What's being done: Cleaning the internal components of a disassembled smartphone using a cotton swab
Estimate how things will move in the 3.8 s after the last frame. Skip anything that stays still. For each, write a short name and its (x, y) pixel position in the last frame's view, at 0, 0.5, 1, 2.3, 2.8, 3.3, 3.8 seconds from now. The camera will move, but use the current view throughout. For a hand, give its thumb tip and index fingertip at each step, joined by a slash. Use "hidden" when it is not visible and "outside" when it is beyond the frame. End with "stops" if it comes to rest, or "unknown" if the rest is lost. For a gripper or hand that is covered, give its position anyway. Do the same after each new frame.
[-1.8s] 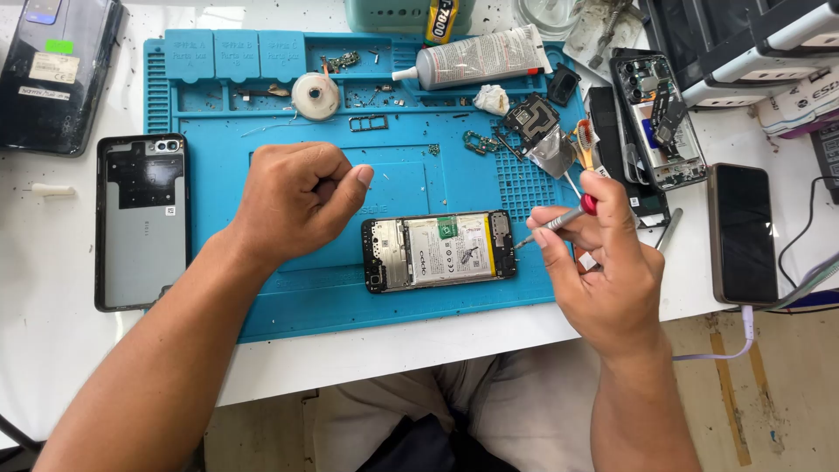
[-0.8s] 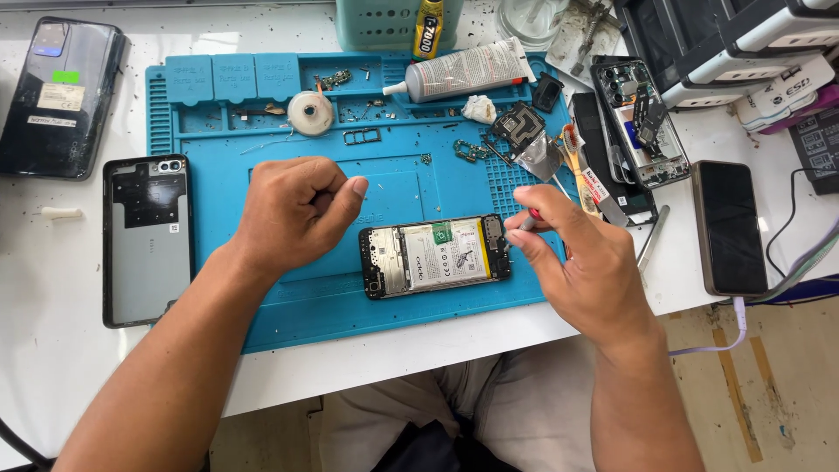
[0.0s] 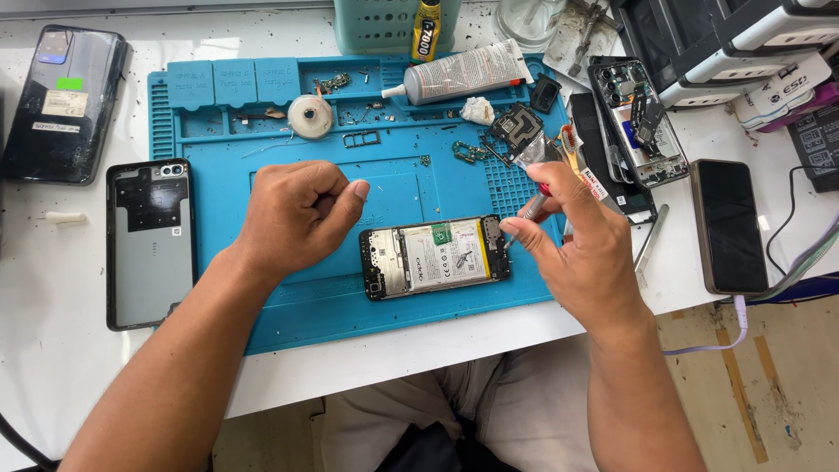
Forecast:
right hand: (506, 223)/(534, 175) (501, 225)/(523, 175) (515, 242)/(513, 196) (516, 230)/(548, 178) (536, 225)/(548, 171) (519, 227)/(547, 177) (519, 228)/(553, 183)

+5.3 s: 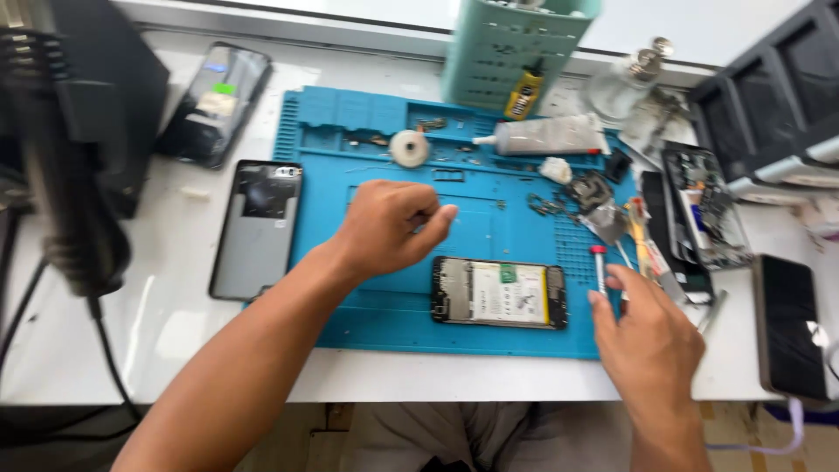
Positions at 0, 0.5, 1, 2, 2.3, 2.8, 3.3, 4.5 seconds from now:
black phone back cover with gray interior: (257, 229) (257, 229) (257, 229) (264, 233) (441, 273) (576, 331) (573, 348) (510, 235)
left hand: (453, 210)/(422, 231) (446, 200)/(418, 228) (443, 201)/(414, 226) (306, 255)/(228, 213) (443, 324)/(438, 221) (556, 381)/(577, 288) (561, 406)/(561, 299) (522, 245)/(536, 277)

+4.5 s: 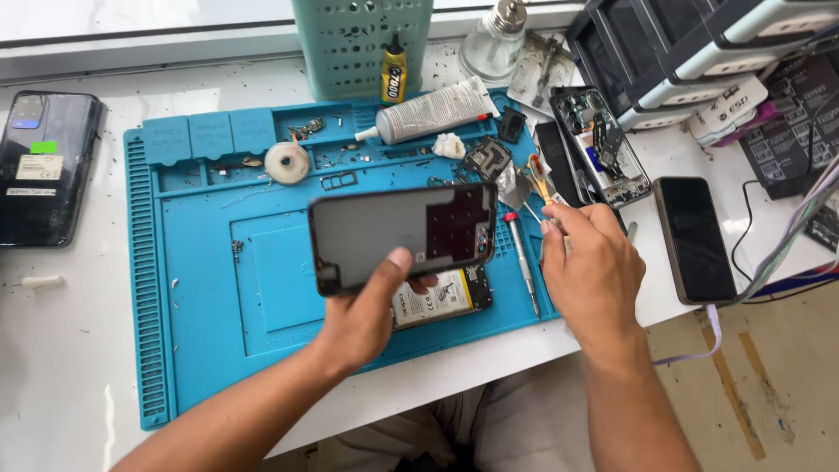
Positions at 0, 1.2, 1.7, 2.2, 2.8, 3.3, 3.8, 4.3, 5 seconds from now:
black phone back cover with gray interior: (402, 237) (394, 269) (395, 268) (391, 265) (385, 265) (376, 267) (376, 266) (370, 267) (352, 218)
white cotton swab: (534, 215) (567, 201) (548, 156) (566, 113) outside outside outside outside (513, 234)
left hand: (414, 247)/(439, 273) (389, 273)/(406, 299) (398, 277)/(394, 300) (399, 283)/(397, 299) (396, 282)/(392, 303) (394, 284)/(384, 304) (392, 284)/(391, 300) (386, 282)/(391, 294) (373, 243)/(390, 282)
right hand: (549, 227)/(545, 212) (574, 191)/(562, 193) (547, 156)/(545, 150) (572, 112)/(576, 110) outside outside outside outside (514, 235)/(531, 235)

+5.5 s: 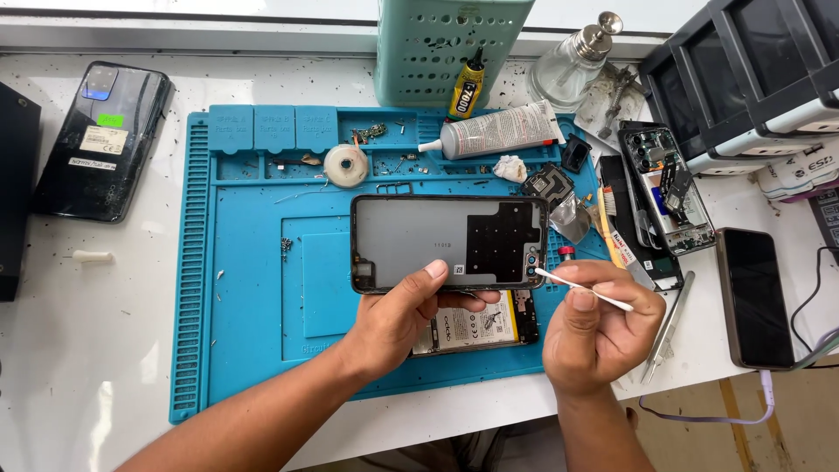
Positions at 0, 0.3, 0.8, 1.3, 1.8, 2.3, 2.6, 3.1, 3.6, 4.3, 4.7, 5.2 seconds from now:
white cotton swab: (583, 288) (576, 289) (578, 289) (572, 289) (563, 289) stops
left hand: (440, 263)/(491, 282) (437, 264)/(486, 302) (441, 265)/(488, 279) (439, 263)/(489, 275) (442, 254)/(484, 271) (428, 247)/(482, 265) (422, 245)/(482, 265) (414, 251)/(484, 258) (411, 242)/(480, 253) (412, 246)/(486, 251) (415, 253)/(487, 255) (416, 240)/(484, 255)
right hand: (585, 290)/(608, 293) (578, 289)/(599, 291) (579, 290)/(598, 289) (571, 286)/(589, 290) (562, 289)/(580, 290) (562, 288)/(581, 289) (563, 286)/(582, 284) stops

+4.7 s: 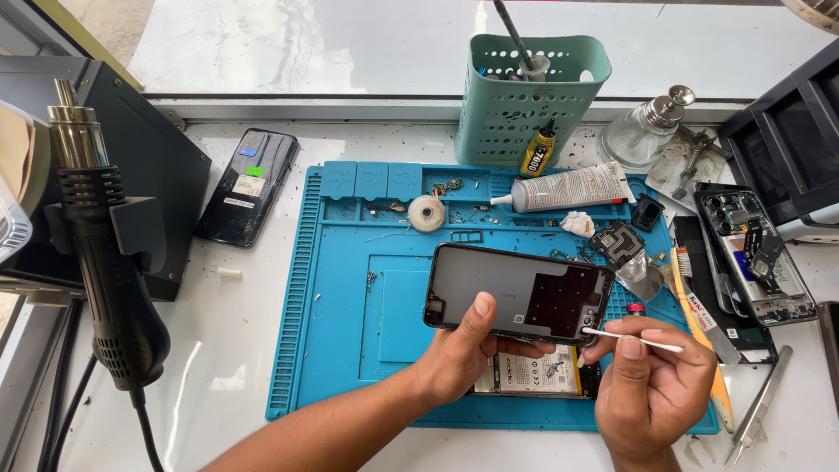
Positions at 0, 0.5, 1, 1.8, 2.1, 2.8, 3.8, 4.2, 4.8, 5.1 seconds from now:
left hand: (487, 293)/(553, 302) (488, 282)/(550, 302) (477, 283)/(546, 294) (475, 280)/(544, 298) (472, 279)/(544, 289) (495, 285)/(547, 308) stops
right hand: (632, 341)/(653, 338) (632, 340)/(653, 339) (631, 340)/(652, 339) (631, 339)/(649, 339) (630, 340)/(649, 339) (623, 335)/(644, 338) stops

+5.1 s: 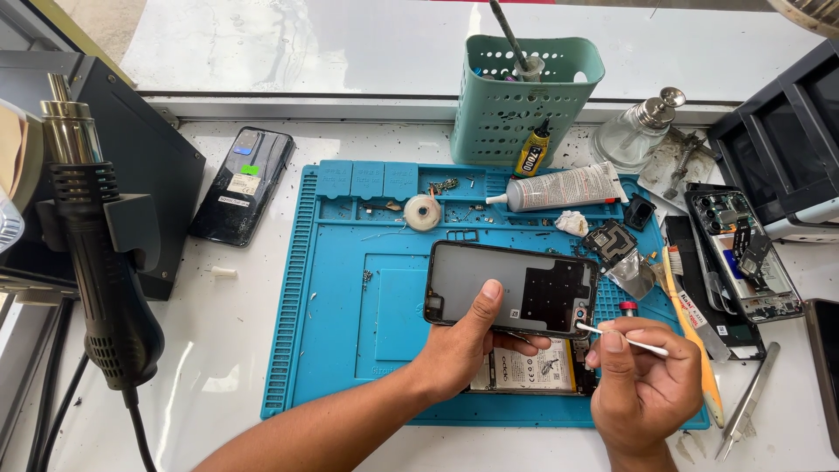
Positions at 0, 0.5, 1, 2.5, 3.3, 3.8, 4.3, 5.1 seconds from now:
white cotton swab: (621, 338) (623, 336) (621, 337) (648, 364) (628, 354) (616, 346) stops
left hand: (494, 283)/(541, 307) (495, 283)/(543, 305) (494, 281)/(544, 303) (481, 274)/(534, 288) (484, 274)/(523, 286) (484, 276)/(526, 291) stops
right hand: (613, 333)/(635, 341) (614, 331)/(636, 339) (612, 332)/(632, 339) (637, 363)/(666, 369) (622, 352)/(642, 358) (610, 342)/(624, 344) stops

